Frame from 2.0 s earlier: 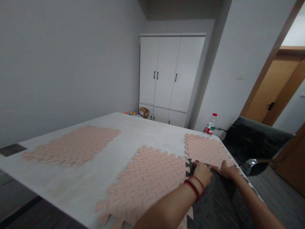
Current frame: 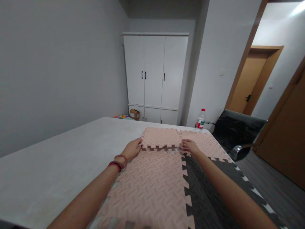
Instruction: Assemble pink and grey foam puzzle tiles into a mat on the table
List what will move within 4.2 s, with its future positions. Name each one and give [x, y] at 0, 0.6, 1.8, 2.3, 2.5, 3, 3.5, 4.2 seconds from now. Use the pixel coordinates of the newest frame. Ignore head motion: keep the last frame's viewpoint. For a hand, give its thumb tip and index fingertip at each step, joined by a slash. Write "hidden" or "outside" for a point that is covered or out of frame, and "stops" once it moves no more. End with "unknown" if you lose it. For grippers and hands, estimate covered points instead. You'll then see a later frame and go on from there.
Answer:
left hand: [143, 145]/[142, 144] [144, 144]/[143, 146] [161, 149]/[159, 142] [161, 143]/[160, 138] [172, 137]/[172, 133] [182, 137]/[182, 134] [184, 135]/[183, 132] [190, 153]/[186, 145]
right hand: [182, 141]/[182, 141] [183, 146]/[182, 150] [172, 151]/[180, 144] [219, 148]/[221, 146] [219, 151]/[224, 149] stops

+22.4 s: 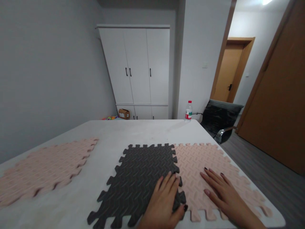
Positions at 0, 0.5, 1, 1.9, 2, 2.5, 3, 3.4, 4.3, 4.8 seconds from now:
pink foam puzzle tile: [49, 165] [49, 165] [49, 165] [49, 165] [49, 165] [44, 168] [138, 145] [191, 132] [186, 132] [186, 132]
left hand: [180, 208]/[181, 180] [192, 212]/[183, 178] [192, 206]/[184, 179] [188, 209]/[181, 184] [185, 215]/[179, 186] [69, 177]/[58, 182] unknown

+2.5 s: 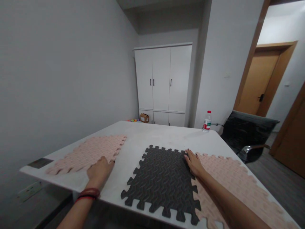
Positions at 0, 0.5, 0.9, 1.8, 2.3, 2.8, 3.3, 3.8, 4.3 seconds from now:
pink foam puzzle tile: [93, 151] [158, 146] [209, 142] [204, 142] stops
right hand: [186, 156]/[186, 151] [217, 141]/[212, 141] [238, 139]/[233, 140] [227, 150]/[226, 149] [223, 150]/[225, 149] [212, 151]/[225, 149] [210, 151]/[226, 148] [211, 151]/[225, 150] [222, 153]/[225, 150]

